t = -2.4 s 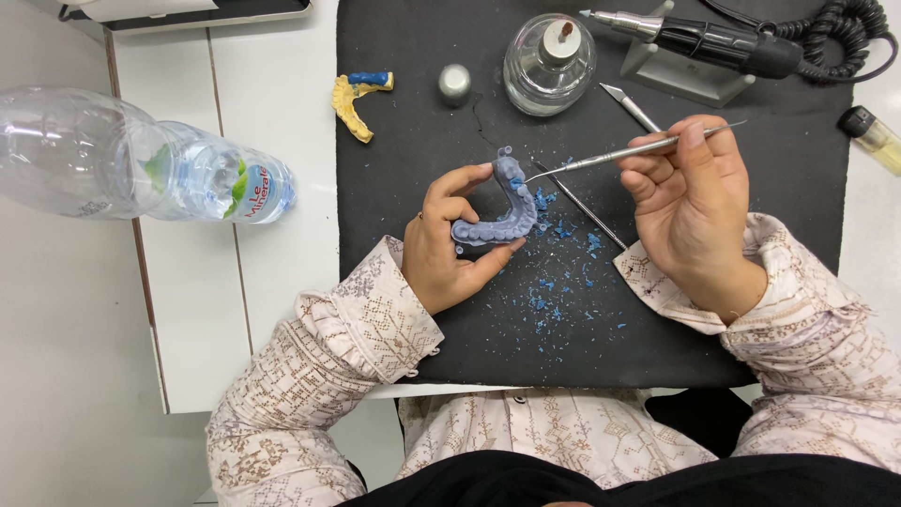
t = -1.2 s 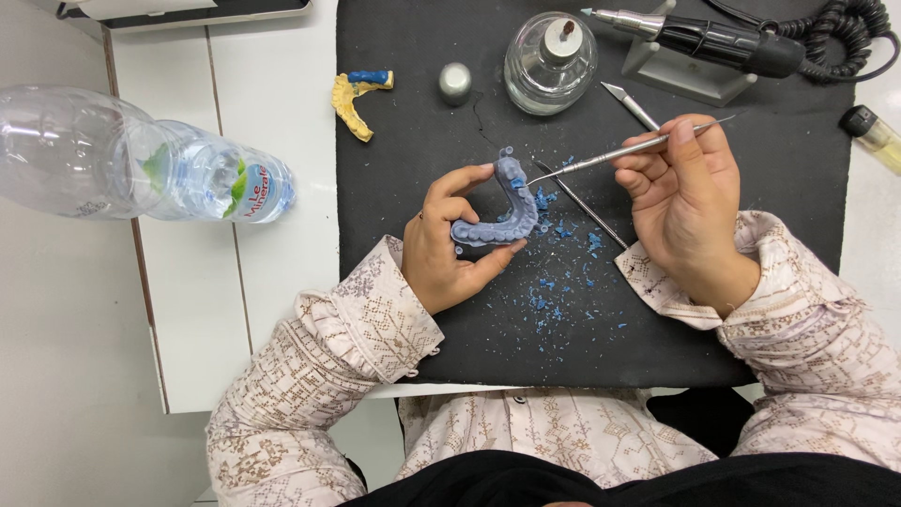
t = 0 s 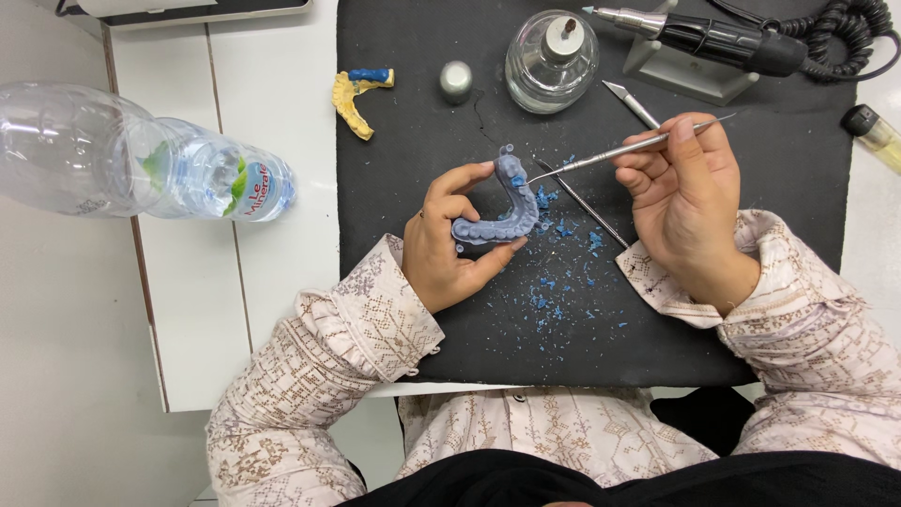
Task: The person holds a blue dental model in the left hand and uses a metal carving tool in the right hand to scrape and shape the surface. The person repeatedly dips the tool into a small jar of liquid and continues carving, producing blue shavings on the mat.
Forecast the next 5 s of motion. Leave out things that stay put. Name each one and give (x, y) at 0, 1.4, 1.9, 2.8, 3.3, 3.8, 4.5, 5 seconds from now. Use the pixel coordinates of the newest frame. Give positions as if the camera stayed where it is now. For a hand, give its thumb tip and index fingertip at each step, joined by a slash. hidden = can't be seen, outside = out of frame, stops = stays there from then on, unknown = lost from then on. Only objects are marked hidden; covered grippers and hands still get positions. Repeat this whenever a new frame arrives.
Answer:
blue dental arch model: hidden (519, 219) (520, 219) (520, 219) (524, 228) (519, 224) (498, 207) (504, 214)
double-ended metal carving tool: (632, 148) (632, 148) (633, 147) (636, 148) (704, 74) (686, 63) (676, 91) (669, 144)
right hand: (691, 124)/(671, 134) (692, 125)/(675, 133) (692, 126)/(674, 135) (698, 124)/(677, 134) (762, 81)/(750, 89) (745, 74)/(738, 82) (743, 75)/(726, 80) (693, 130)/(686, 127)

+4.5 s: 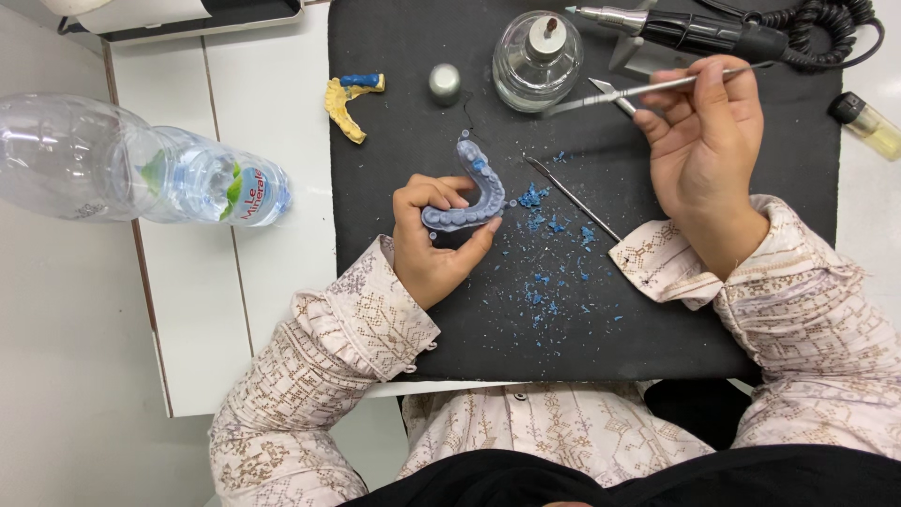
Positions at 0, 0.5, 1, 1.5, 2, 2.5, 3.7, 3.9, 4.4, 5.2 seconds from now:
blue dental arch model: (487, 204) (493, 211) (495, 214) (503, 230) (514, 237) (504, 216) (505, 234) (505, 234) (506, 235) (518, 251)
double-ended metal carving tool: (655, 87) (650, 138) (645, 147) (679, 143) (683, 66) (679, 54) (663, 166) (663, 166) (662, 168) (687, 142)
left hand: (494, 224)/(445, 198) (504, 236)/(450, 207) (502, 236)/(452, 209) (508, 252)/(462, 220) (512, 261)/(467, 218) (502, 244)/(457, 193) (502, 259)/(461, 216) (503, 260)/(462, 217) (503, 261)/(462, 219) (510, 284)/(473, 251)
right hand: (717, 69)/(701, 75) (672, 123)/(665, 121) (662, 135)/(659, 131) (737, 105)/(719, 116) (743, 76)/(734, 82) (737, 62)/(730, 70) (722, 145)/(715, 145) (722, 145)/(715, 145) (720, 147)/(713, 148) (759, 119)/(734, 139)

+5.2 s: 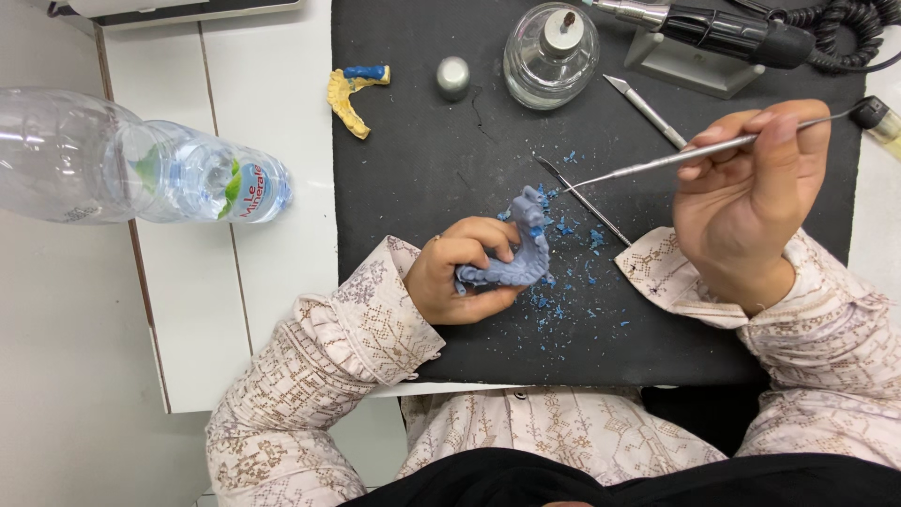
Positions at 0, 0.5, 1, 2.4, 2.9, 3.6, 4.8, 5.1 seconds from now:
blue dental arch model: (527, 259) (528, 255) (522, 222) (481, 216) (481, 219) (482, 216) (471, 207) (464, 204)
double-ended metal carving tool: (707, 149) (717, 69) (699, 53) (686, 110) (688, 115) (725, 90) (702, 79) (696, 37)
left hand: (516, 292)/(481, 260) (521, 283)/(472, 238) (514, 246)/(468, 194) (449, 183)/(425, 165) (446, 183)/(425, 167) (445, 183)/(425, 169) (436, 177)/(414, 162) (429, 187)/(407, 176)
right hand: (785, 128)/(756, 148) (798, 76)/(767, 104) (764, 63)/(750, 80) (721, 78)/(696, 85) (739, 79)/(712, 87) (781, 60)/(757, 48) (773, 49)/(744, 59) (763, 38)/(734, 52)

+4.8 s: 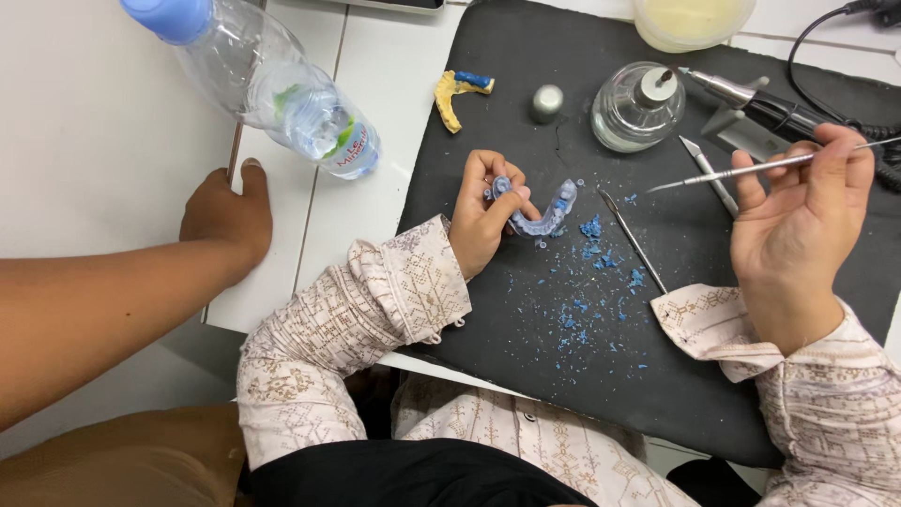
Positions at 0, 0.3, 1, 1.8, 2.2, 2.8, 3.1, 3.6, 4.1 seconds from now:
blue dental arch model: (543, 224) (536, 221) (525, 205) (553, 246) (559, 257) (561, 286) stops
double-ended metal carving tool: (774, 165) (775, 128) (744, 113) (787, 103) (787, 96) (777, 233) (763, 232) stops
left hand: (520, 191)/(505, 174) (509, 199)/(493, 185) (493, 218)/(469, 188) (526, 266)/(490, 225) (532, 280)/(492, 238) (527, 303)/(493, 259) stops
right hand: (844, 152)/(816, 156) (836, 140)/(808, 147) (815, 113)/(782, 116) (851, 101)/(837, 104) (854, 93)/(837, 98) (895, 221)/(829, 220) (861, 220)/(813, 215) stops

